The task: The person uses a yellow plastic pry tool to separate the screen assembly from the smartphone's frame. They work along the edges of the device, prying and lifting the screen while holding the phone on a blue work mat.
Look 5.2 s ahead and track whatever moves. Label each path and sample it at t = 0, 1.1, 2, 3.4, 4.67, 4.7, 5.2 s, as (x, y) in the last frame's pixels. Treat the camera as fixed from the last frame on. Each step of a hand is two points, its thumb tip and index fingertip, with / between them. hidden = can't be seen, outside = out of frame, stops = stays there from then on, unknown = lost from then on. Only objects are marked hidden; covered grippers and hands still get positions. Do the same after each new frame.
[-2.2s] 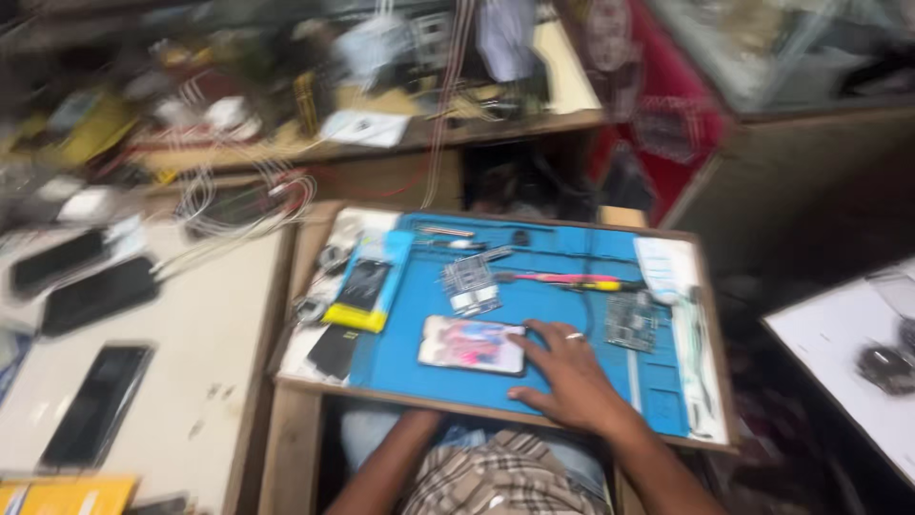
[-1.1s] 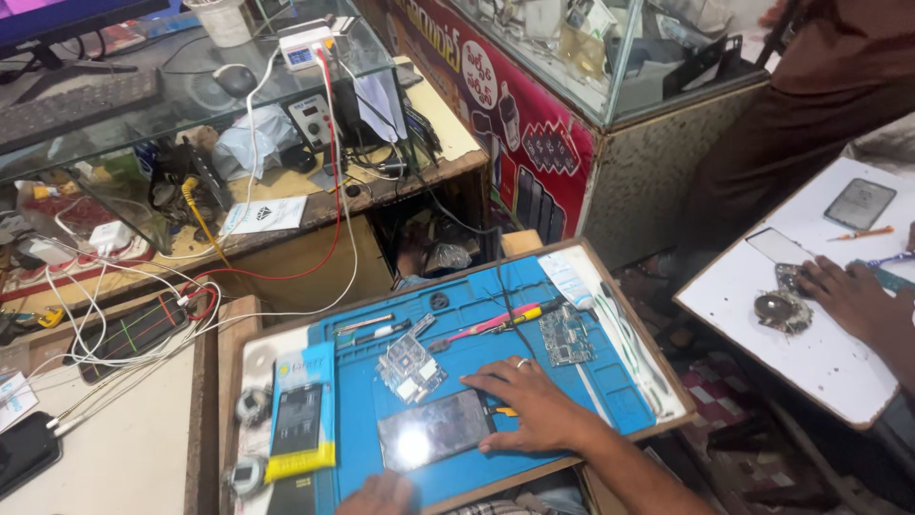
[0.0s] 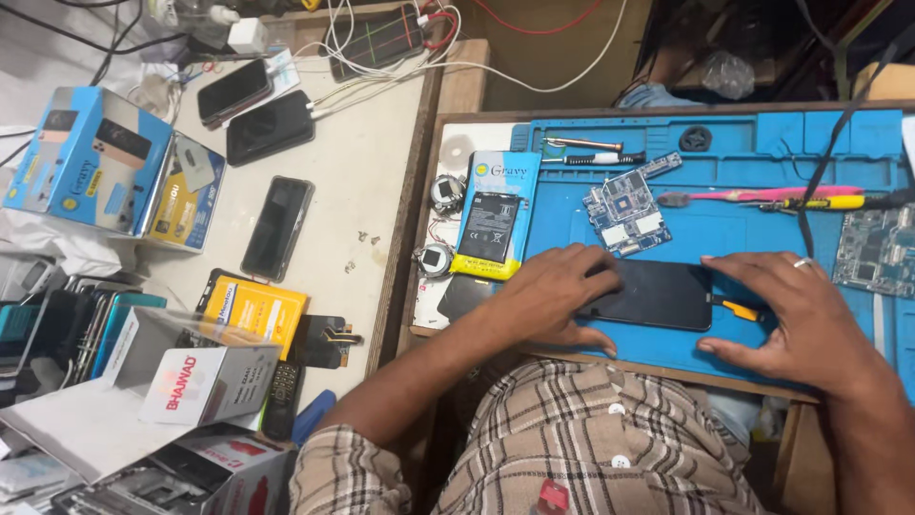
yellow and black pry tool: (741, 309) (741, 309) (743, 302) (749, 312) (749, 282) stops
left hand: (612, 354)/(612, 287) (618, 324)/(637, 259) (625, 330)/(631, 252) (634, 337)/(640, 265) (625, 322)/(628, 253) stops
right hand: (706, 350)/(714, 264) (707, 337)/(718, 261) (730, 310)/(721, 256) (724, 317)/(721, 274) (718, 288)/(715, 242) (717, 286)/(714, 242) (719, 293)/(717, 252)

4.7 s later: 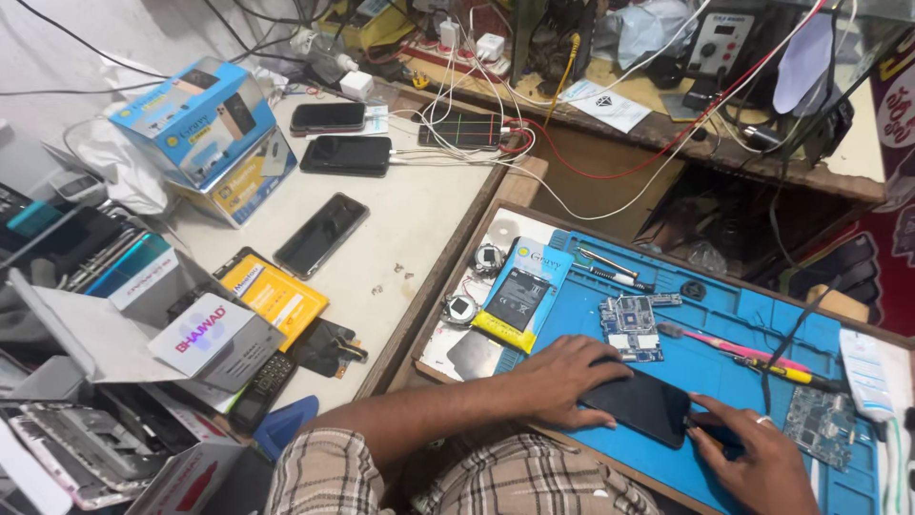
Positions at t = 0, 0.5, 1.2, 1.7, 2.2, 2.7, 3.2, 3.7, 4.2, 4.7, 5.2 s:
yellow and black pry tool: (716, 435) (716, 439) (714, 440) (715, 443) (716, 443) (715, 452) stops
left hand: (610, 431)/(628, 372) (612, 438)/(629, 372) (615, 435)/(634, 379) (615, 435)/(634, 372) (615, 436)/(639, 375) (608, 433)/(643, 375) (604, 439)/(637, 380) (606, 443)/(636, 383) (605, 444)/(635, 388) stops
right hand: (689, 433)/(696, 392) (689, 440)/(694, 403) (695, 443)/(701, 415) (693, 442)/(704, 421) (695, 443)/(702, 422) (692, 449)/(700, 434) (695, 452)/(708, 430) (690, 447)/(701, 431) stops

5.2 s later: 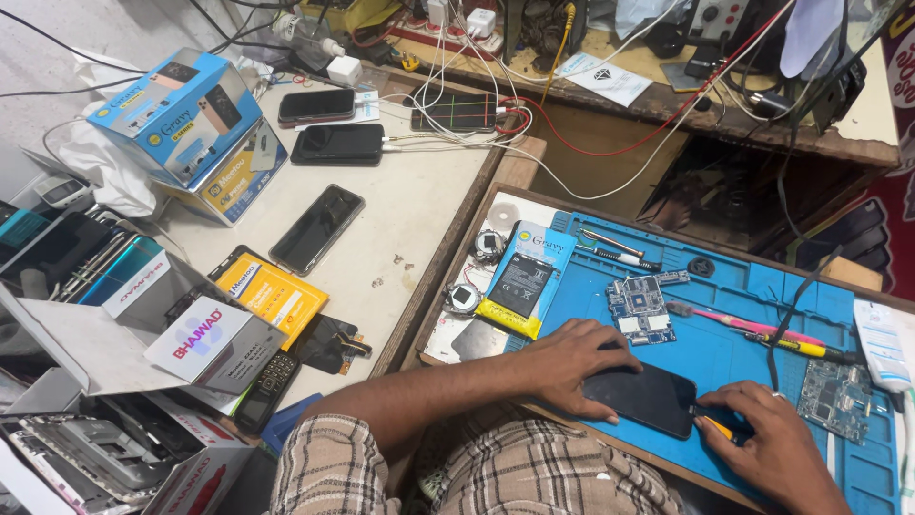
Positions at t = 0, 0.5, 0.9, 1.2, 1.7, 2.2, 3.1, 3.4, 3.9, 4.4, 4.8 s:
left hand: (610, 426)/(637, 370) (609, 425)/(643, 356) (609, 427)/(643, 357) (609, 426)/(643, 356) (608, 426)/(641, 359) (611, 426)/(647, 350) (614, 421)/(643, 360) stops

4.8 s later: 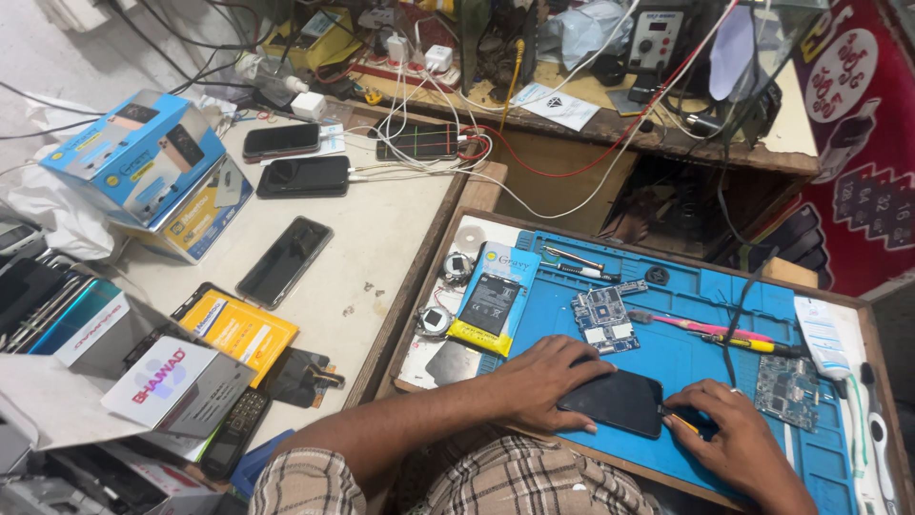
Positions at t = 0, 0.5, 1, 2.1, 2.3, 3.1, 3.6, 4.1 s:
left hand: (592, 435)/(609, 367) (600, 435)/(621, 372) (608, 432)/(629, 371) (583, 424)/(608, 368) stops
right hand: (664, 425)/(670, 407) (677, 432)/(680, 413) (683, 435)/(683, 415) (664, 423)/(669, 401) stops

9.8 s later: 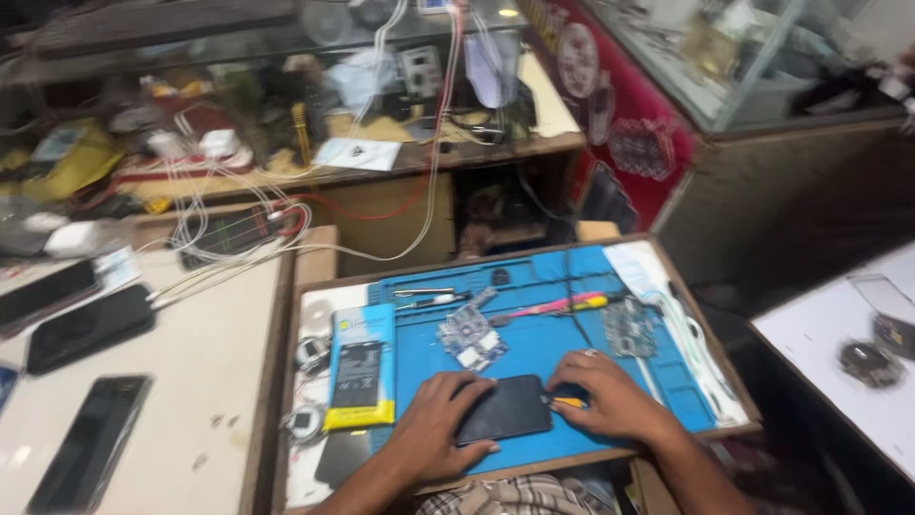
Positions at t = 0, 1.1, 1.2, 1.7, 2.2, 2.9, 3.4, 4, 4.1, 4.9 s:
left hand: (493, 452)/(490, 383) (483, 454)/(482, 380) (484, 450)/(482, 378) (484, 448)/(478, 371) (482, 455)/(488, 383) (480, 453)/(487, 383) (483, 453)/(489, 385) (496, 459)/(498, 389) (500, 459)/(500, 390) (498, 461)/(499, 399)
right hand: (559, 411)/(554, 390) (558, 393)/(558, 378) (557, 388)/(560, 376) (561, 394)/(559, 379) (556, 401)/(554, 382) (556, 404)/(553, 384) (559, 404)/(557, 384) (565, 412)/(558, 391) stops

